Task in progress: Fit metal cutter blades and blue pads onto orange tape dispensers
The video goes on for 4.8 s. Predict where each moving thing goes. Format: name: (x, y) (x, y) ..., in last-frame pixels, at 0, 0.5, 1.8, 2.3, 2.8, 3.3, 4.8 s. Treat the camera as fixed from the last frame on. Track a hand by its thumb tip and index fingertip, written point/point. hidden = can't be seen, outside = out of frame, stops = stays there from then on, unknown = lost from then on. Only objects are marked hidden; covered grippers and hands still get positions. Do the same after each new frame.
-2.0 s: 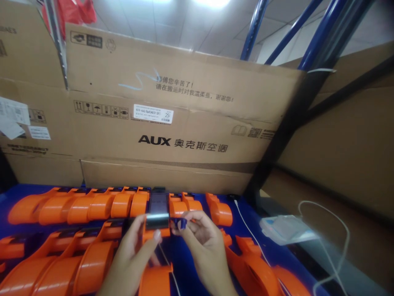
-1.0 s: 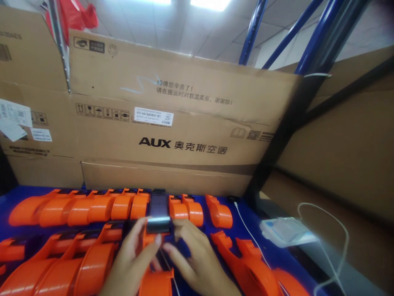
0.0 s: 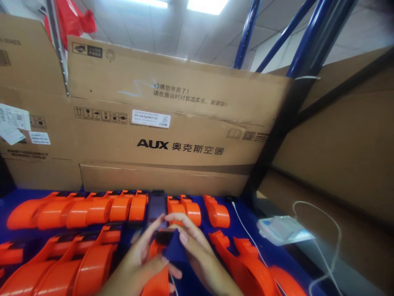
orange tape dispenser: (158, 267) (158, 271) (162, 260) (169, 260) (168, 254) (166, 247) (168, 242)
small blue plastic clip: (174, 247) (161, 241) (138, 222) (147, 224) hidden hidden hidden
blue pad: hidden hidden (174, 223) (170, 223) (169, 228) (175, 234) (174, 226)
left hand: (170, 251)/(163, 214) (167, 241)/(169, 227) (143, 222)/(154, 220) (151, 223)/(157, 219) (156, 228)/(152, 214) (155, 244)/(150, 208) (135, 223)/(148, 212)
right hand: (180, 230)/(169, 218) (168, 236)/(173, 232) (182, 212)/(182, 203) (178, 216)/(169, 211) (171, 232)/(169, 216) (170, 249)/(170, 219) (177, 238)/(174, 211)

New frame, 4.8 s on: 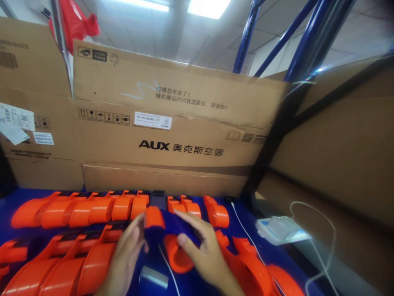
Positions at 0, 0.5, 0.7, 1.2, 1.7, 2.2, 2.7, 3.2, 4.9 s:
orange tape dispenser: (170, 240) (156, 225) (164, 224) (212, 197) (214, 201) (207, 203) (206, 210) stops
orange tape dispenser: (217, 213) (217, 213) (217, 213) (217, 213) hidden hidden hidden (220, 208) (143, 257)
blue pad: (175, 225) (144, 212) (150, 216) (196, 184) hidden hidden hidden hidden hidden
left hand: (139, 222)/(150, 212) (135, 208)/(144, 211) (141, 215)/(147, 218) (143, 217)/(152, 217) (146, 228)/(155, 226) (152, 234)/(158, 232) (148, 231)/(156, 234) (154, 236)/(162, 241) (146, 215)/(149, 229)
right hand: (178, 236)/(175, 210) (173, 259)/(177, 212) (178, 240)/(182, 214) (220, 195)/(219, 197) (208, 199)/(219, 209) (201, 200)/(213, 207) (224, 206)/(221, 197) (221, 211)/(222, 204) (169, 255)/(166, 258)

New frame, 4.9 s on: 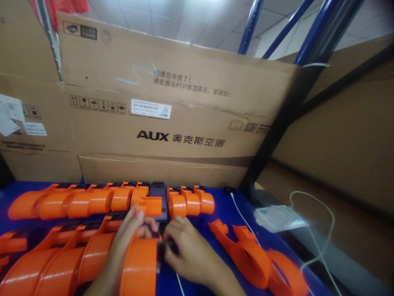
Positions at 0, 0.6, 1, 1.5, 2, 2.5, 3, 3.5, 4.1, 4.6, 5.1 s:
orange tape dispenser: (143, 247) (149, 251) (154, 252) (158, 249) (160, 253) (153, 250) (154, 251) (154, 252) (151, 249) (114, 244) (162, 259)
metal cutter blade: hidden (179, 209) (177, 209) (175, 206) (165, 209) (160, 204) (160, 205) (161, 205) (158, 202) (132, 188) (172, 218)
left hand: (146, 206)/(149, 219) (152, 211)/(160, 230) (158, 216)/(164, 218) (156, 214)/(162, 213) (162, 219)/(166, 213) (156, 213)/(160, 214) (157, 213)/(161, 221) (157, 214)/(162, 219) (153, 210)/(155, 219) (124, 203)/(128, 209) (163, 228)/(169, 226)
right hand: (170, 243)/(167, 246) (185, 205)/(183, 208) (183, 209)/(180, 211) (187, 204)/(183, 207) (177, 214)/(173, 223) (196, 229)/(192, 226) (188, 243)/(181, 232) (188, 245)/(184, 237) (183, 244)/(180, 244) (157, 242)/(148, 227) unknown

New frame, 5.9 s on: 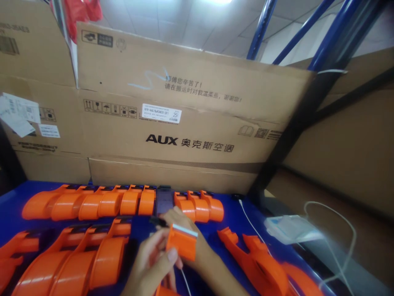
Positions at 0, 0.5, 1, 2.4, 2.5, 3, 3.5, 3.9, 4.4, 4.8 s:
orange tape dispenser: (175, 271) (174, 264) (177, 264) (170, 265) stops
metal cutter blade: (185, 230) (171, 216) (171, 217) (169, 218) (168, 216) (165, 214) (165, 213) (171, 220) stops
black plastic blade cover: (158, 221) (183, 221) (175, 224) (169, 225) (168, 224) (165, 221) (166, 220) (171, 228) stops
small blue plastic clip: hidden hidden hidden (190, 229) (190, 225) (185, 223) (182, 226) (187, 231) (186, 234) (185, 234)
left hand: (176, 244)/(182, 237) (174, 230)/(172, 220) (178, 235)/(177, 219) (174, 230)/(171, 221) (173, 229)/(171, 223) (169, 226)/(169, 226) (169, 226)/(169, 222) (176, 231)/(173, 220) stops
right hand: (159, 229)/(160, 225) (191, 224)/(187, 213) (185, 230)/(178, 215) (194, 233)/(199, 230) (190, 228)/(198, 230) (188, 230)/(183, 215) (187, 230)/(183, 220) (193, 237)/(194, 238) (188, 239)/(192, 241) (186, 238)/(191, 242)

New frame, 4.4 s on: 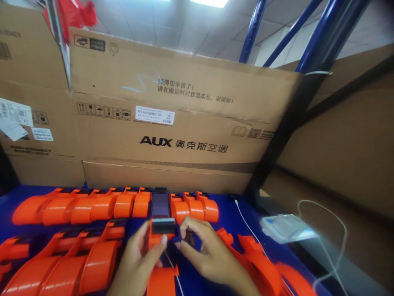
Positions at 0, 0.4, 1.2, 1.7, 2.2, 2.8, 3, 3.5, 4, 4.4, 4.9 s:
orange tape dispenser: (162, 266) (162, 266) (161, 268) (161, 271) (156, 269) (157, 270) (143, 265) (136, 265) (164, 260) (169, 258) (173, 250)
small blue plastic clip: (178, 235) (177, 235) (178, 241) (167, 235) (151, 223) (152, 224) (136, 214) (123, 212) (145, 221) (150, 219) hidden
left hand: (168, 233)/(167, 221) (167, 232)/(167, 222) (173, 239)/(165, 210) (170, 235)/(172, 224) (155, 221)/(162, 221) (154, 222)/(160, 219) (142, 217)/(154, 217) (126, 211)/(147, 212) (151, 223)/(155, 210) (153, 222)/(156, 212) (161, 226)/(156, 208)
right hand: (180, 240)/(184, 242) (178, 240)/(183, 243) (185, 226)/(174, 211) (176, 228)/(176, 225) (212, 228)/(215, 238) (193, 245)/(189, 247) (181, 249)/(178, 255) (141, 286)/(138, 274) (182, 214)/(182, 205) (189, 213)/(175, 205) (175, 232)/(174, 213)

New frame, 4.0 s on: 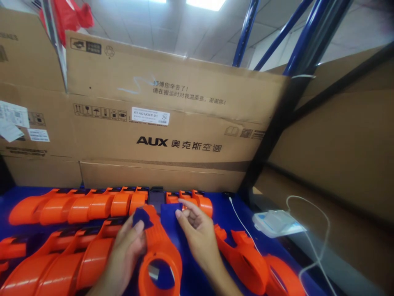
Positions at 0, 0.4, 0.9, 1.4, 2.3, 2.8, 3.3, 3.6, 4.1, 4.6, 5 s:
orange tape dispenser: (158, 253) (163, 251) (167, 244) (165, 239) (147, 225) (170, 250) (157, 232) (155, 231) (224, 191) (220, 199) (220, 207)
blue pad: (171, 215) (171, 219) (170, 220) (171, 223) (164, 233) (160, 229) (149, 214) (148, 212) hidden hidden hidden
left hand: (146, 218)/(151, 207) (148, 218)/(152, 209) (156, 221)/(151, 205) (154, 226)/(148, 204) (154, 223)/(147, 210) (140, 226)/(149, 210) unknown
right hand: (176, 210)/(177, 202) (183, 209)/(170, 202) (169, 226)/(169, 209) (169, 232)/(169, 206) (160, 249)/(164, 207) (174, 235)/(167, 222) (172, 255)/(170, 210) (164, 274)/(167, 222) (223, 191)/(231, 188) (223, 196)/(232, 194) (228, 205)/(232, 200)

